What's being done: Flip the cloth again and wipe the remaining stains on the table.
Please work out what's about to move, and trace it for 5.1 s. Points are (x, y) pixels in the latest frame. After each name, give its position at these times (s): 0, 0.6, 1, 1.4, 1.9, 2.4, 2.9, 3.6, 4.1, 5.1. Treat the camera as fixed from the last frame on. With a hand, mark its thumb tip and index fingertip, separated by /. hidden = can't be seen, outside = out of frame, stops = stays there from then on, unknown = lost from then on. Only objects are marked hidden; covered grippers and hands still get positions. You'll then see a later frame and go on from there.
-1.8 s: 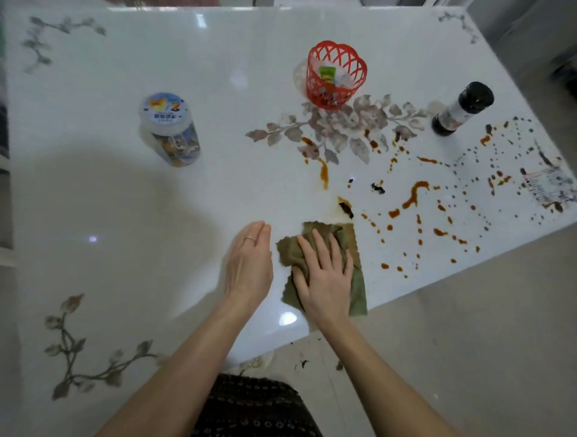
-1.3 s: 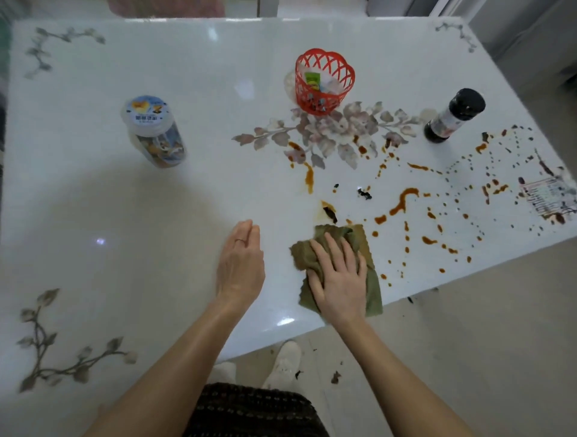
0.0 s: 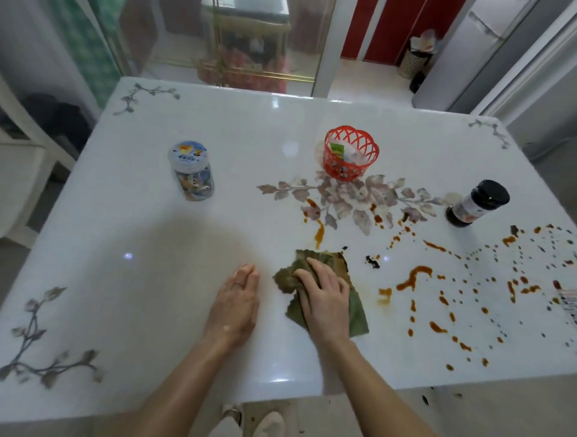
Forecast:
olive green cloth: (322, 290) (333, 294) (311, 264) (290, 258) (282, 223) (254, 189) (265, 210) (299, 219) (283, 177) (309, 231)
left hand: (249, 303)/(254, 276) (240, 293)/(252, 264) (233, 274)/(243, 257) (241, 262)/(244, 242) (235, 237)/(240, 219) (227, 227)/(233, 219) (220, 219)/(227, 211) (251, 233)/(258, 210) (244, 239)/(256, 214) (244, 238)/(257, 214)
right hand: (302, 286)/(300, 275) (316, 287)/(319, 266) (294, 258)/(296, 240) (270, 255)/(275, 234) (262, 217)/(270, 201) (237, 189)/(223, 169) (245, 216)/(234, 202) (280, 212)/(283, 197) (274, 158)/(275, 149) (297, 227)/(300, 213)

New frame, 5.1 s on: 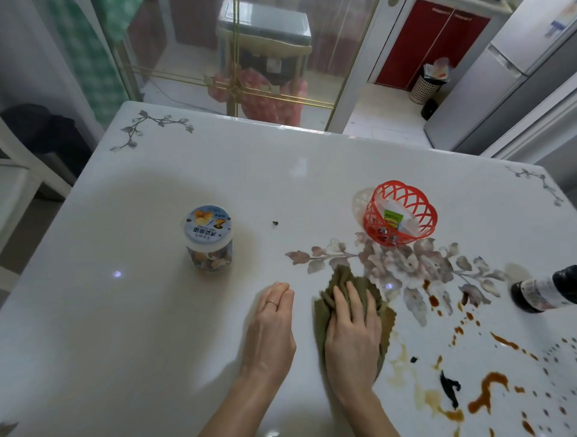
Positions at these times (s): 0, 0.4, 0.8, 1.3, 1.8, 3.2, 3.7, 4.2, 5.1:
olive green cloth: (353, 320) (315, 289) (285, 239) (322, 271) (373, 312) (405, 430) outside outside outside
left hand: (271, 331)/(287, 296) (272, 317)/(282, 287) (253, 323)/(265, 292) (266, 322)/(277, 293) (292, 341)/(304, 309) (335, 413)/(344, 376) (342, 428)/(355, 390) (343, 426)/(353, 391) (349, 426)/(357, 389)
right hand: (339, 315)/(340, 291) (300, 283)/(298, 267) (278, 225)/(272, 212) (296, 265)/(314, 250) (356, 303)/(357, 286) (375, 434)/(377, 393) outside/(434, 433) outside outside/(427, 422)

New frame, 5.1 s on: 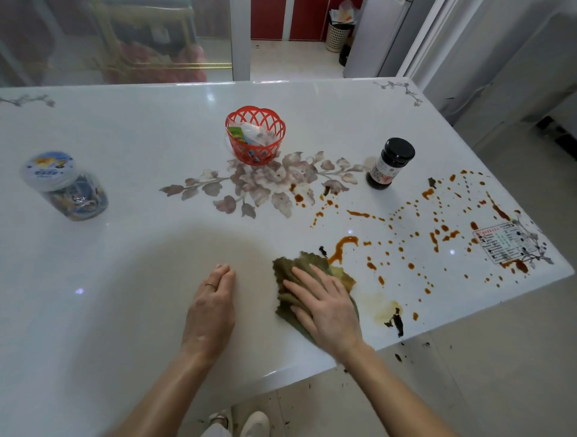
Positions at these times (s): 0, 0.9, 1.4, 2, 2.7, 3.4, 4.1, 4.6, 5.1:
olive green cloth: (316, 297) (298, 252) (281, 227) (244, 192) (297, 186) (313, 188) (290, 201) (316, 207) (324, 178)
left hand: (224, 298)/(230, 273) (219, 262)/(224, 241) (208, 236)/(214, 217) (199, 224)/(207, 204) (225, 202)/(236, 190) (240, 215)/(252, 196) (243, 214)/(256, 196) (244, 211)/(256, 198) (246, 212)/(255, 202)
right hand: (294, 302)/(288, 280) (276, 253)/(282, 236) (260, 225)/(268, 212) (218, 192)/(226, 170) (274, 177)/(286, 164) (290, 176)/(308, 166) (276, 192)/(279, 181) (297, 191)/(314, 187) (304, 161)/(322, 154)

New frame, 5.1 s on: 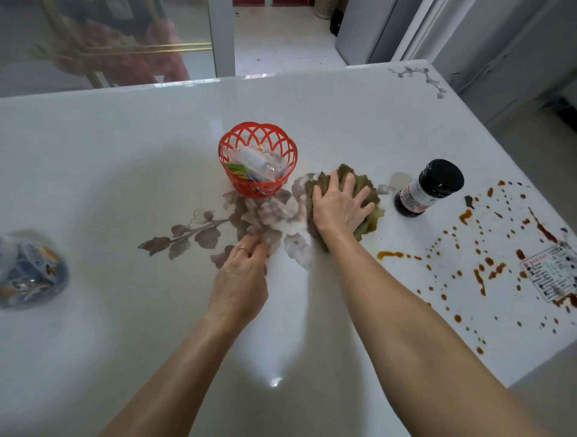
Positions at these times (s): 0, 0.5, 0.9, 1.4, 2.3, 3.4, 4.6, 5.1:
olive green cloth: (343, 205) (367, 241) (364, 269) (365, 322) (405, 379) (475, 363) (429, 350) (417, 321)
left hand: (255, 269)/(265, 252) (256, 268)/(266, 242) (253, 280)/(264, 242) (273, 321)/(285, 282) (334, 368)/(347, 326) (347, 361)/(349, 309) (351, 357)/(352, 306) (346, 334)/(348, 311)
right hand: (319, 187)/(338, 174) (348, 223)/(365, 207) (340, 253)/(356, 233) (338, 305)/(350, 281) (375, 385)/(365, 349) (445, 363)/(441, 330) (402, 356)/(393, 330) (391, 322)/(382, 291)

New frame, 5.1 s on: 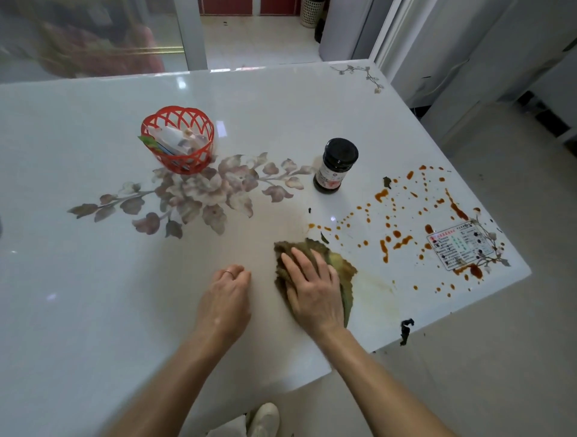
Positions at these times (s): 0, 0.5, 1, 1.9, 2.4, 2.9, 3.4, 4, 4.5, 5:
olive green cloth: (315, 281) (294, 248) (323, 237) (350, 244) (341, 289) (367, 298) (406, 296) (431, 297) (423, 295) (400, 292)
left hand: (240, 286)/(249, 270) (240, 276)/(245, 256) (249, 268)/(257, 249) (265, 269)/(274, 252) (285, 271)/(293, 256) (295, 278)/(306, 262) (316, 284)/(327, 262) (333, 271)/(338, 245) (333, 276)/(338, 245) (335, 270)/(340, 238)
right hand: (291, 281)/(288, 255) (271, 244)/(273, 222) (296, 226)/(311, 206) (325, 233)/(341, 217) (313, 283)/(321, 259) (343, 296)/(344, 271) (382, 293)/(381, 270) (405, 296)/(402, 276) (400, 298)/(392, 283) (377, 294)/(368, 283)

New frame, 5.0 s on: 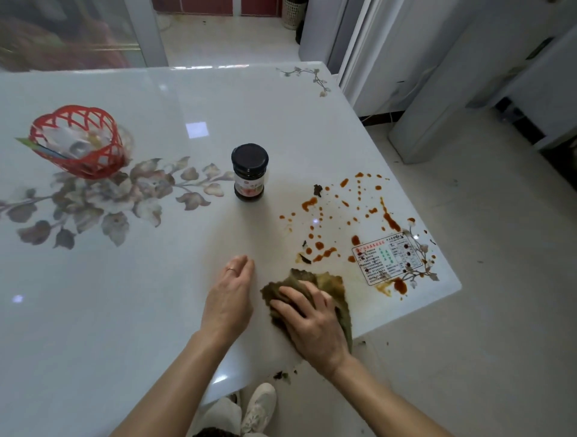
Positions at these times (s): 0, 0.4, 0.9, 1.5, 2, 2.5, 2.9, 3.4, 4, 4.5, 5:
olive green cloth: (308, 310) (334, 271) (324, 266) (316, 235) (279, 257) (247, 234) (302, 241) (305, 252) (324, 244) (309, 210) (309, 212)
left hand: (239, 285)/(250, 250) (226, 283)/(241, 251) (225, 267)/(238, 240) (230, 264)/(241, 236) (232, 248)/(229, 247) (213, 230)/(208, 235) (194, 234)/(190, 239) (223, 239)/(222, 238) (248, 246)/(241, 248) (251, 243)/(245, 244) (254, 240)/(248, 240)
right hand: (283, 311)/(277, 299) (312, 261)/(317, 243) (299, 257)/(306, 238) (291, 226)/(302, 208) (255, 256)/(257, 232) (214, 232)/(223, 207) (278, 231)/(295, 212) (280, 246)/(289, 225) (299, 233)/(314, 215) (281, 193)/(303, 181) (282, 197)/(302, 184)

